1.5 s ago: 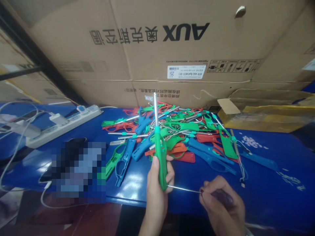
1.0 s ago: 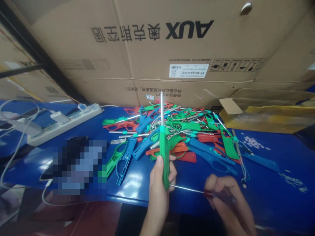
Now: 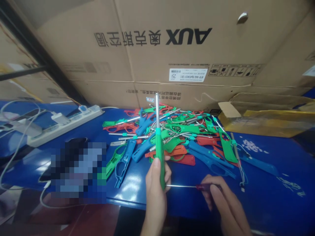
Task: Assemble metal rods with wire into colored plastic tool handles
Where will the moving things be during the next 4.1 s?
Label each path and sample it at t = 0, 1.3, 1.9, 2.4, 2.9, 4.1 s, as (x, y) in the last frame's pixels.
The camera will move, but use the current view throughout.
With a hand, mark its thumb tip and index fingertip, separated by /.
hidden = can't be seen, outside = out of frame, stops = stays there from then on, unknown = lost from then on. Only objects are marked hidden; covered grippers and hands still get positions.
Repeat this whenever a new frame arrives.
screwdriver with dark red handle: (201, 187) (200, 191) (200, 195) (200, 193) (200, 193) (199, 188)
right hand: (211, 187)/(202, 189) (201, 187)/(199, 193) (201, 199)/(201, 192) (204, 197)/(201, 193) (211, 195)/(205, 190) (207, 190)/(203, 190)

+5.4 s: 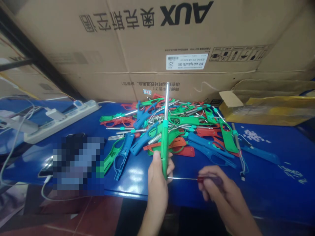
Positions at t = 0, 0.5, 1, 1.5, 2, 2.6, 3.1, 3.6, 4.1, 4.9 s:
screwdriver with dark red handle: (199, 179) (206, 178) (204, 180) (199, 181) (199, 180) (200, 180) (200, 184) (203, 183) (202, 183) (197, 183)
left hand: (155, 149)/(172, 155) (164, 151)/(176, 160) (162, 150)/(175, 158) (158, 149)/(172, 154) (157, 151)/(169, 170) (158, 150)/(172, 154) (160, 151)/(170, 171) (164, 151)/(171, 171) (164, 150)/(172, 171) (161, 150)/(170, 166)
right hand: (202, 177)/(200, 182) (207, 173)/(209, 184) (208, 178)/(209, 189) (205, 180)/(203, 186) (203, 183)/(199, 176) (202, 186)/(198, 175) (202, 184)/(199, 187) (203, 187)/(201, 181) (201, 184)/(201, 184) (201, 188)/(201, 186)

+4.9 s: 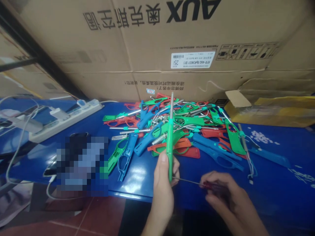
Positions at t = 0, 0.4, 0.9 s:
screwdriver with dark red handle: (203, 185) (203, 184) (207, 190)
right hand: (208, 191)/(207, 188) (204, 189)/(204, 186) (203, 191)/(200, 183)

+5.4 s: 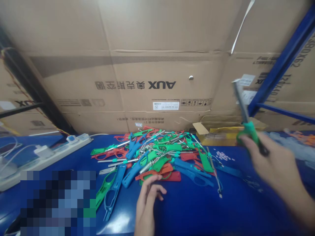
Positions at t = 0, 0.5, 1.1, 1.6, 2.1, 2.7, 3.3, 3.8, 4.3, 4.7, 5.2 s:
screwdriver with dark red handle: hidden hidden (222, 133) (201, 141) (203, 149) (197, 140) (194, 141) (190, 143) (183, 144) (181, 143) (197, 139)
green plastic handle shell: hidden hidden hidden (167, 137) (159, 133) (156, 137) (157, 138) (156, 139) (155, 139) (147, 130) (145, 130)
left hand: (153, 183)/(156, 177) (155, 183)/(150, 171) (164, 180)/(166, 175) (166, 153)/(168, 147) (149, 143)/(155, 132) (144, 144)/(152, 135) (162, 153)/(160, 149) (156, 149)/(170, 145) (145, 140)/(154, 136) (142, 133)/(146, 130) (145, 131)/(143, 139)

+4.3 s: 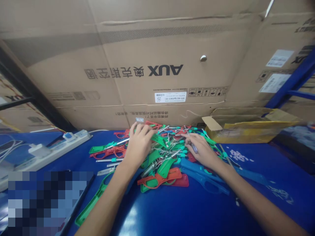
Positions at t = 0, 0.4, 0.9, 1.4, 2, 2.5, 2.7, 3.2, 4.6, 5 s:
screwdriver with dark red handle: (191, 142) (189, 140) (210, 138) (222, 136) (226, 140) (224, 141) (230, 141) (225, 137) (216, 142) (218, 142)
green plastic handle shell: (157, 138) (148, 127) (145, 128) (151, 142) (167, 162) stops
metal rod with teal collar and wire: hidden hidden (185, 134) (192, 130) (194, 133) (193, 132) (197, 131) (195, 132) (185, 141) (187, 140)
left hand: (147, 138)/(157, 134) (143, 131)/(147, 127) (146, 128)/(144, 137) (148, 132)/(142, 150) (156, 134)/(152, 121) (165, 139)/(162, 128) (172, 144)/(169, 138) (164, 141)/(163, 142) (165, 148)/(165, 145) (164, 145)/(166, 144)
right hand: (187, 145)/(185, 147) (180, 145)/(180, 139) (199, 138)/(204, 144) (207, 136)/(215, 143) (210, 139)/(218, 148) (210, 139)/(215, 148) (212, 138)/(220, 148) (216, 137)/(220, 146) (214, 144)/(214, 149) (212, 144)/(216, 150)

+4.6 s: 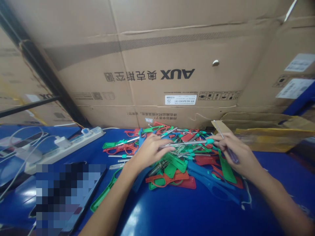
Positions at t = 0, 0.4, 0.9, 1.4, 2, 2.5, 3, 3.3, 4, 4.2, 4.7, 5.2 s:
screwdriver with dark red handle: (227, 146) (229, 147) (232, 147) (234, 146) (232, 149) stops
metal rod with teal collar and wire: (194, 143) (196, 142) (197, 142) (201, 140) (198, 141) (196, 143) (196, 144) (196, 144) (197, 146) (197, 146) (195, 147) (197, 148)
left hand: (174, 148)/(174, 146) (174, 145)/(175, 145) (171, 141)/(168, 152) (171, 142)/(175, 140) (171, 143)/(174, 136) (172, 142)/(174, 140) (177, 147)/(175, 145) (176, 148)/(177, 145) (180, 150)/(182, 150) stops
right hand: (224, 148)/(225, 153) (223, 148)/(226, 154) (226, 147)/(228, 153) (225, 146)/(230, 153) (227, 150)/(230, 156) (223, 151)/(227, 157) (220, 148)/(227, 156) (223, 150)/(229, 157) (220, 148)/(228, 157) (218, 149)/(229, 157) stops

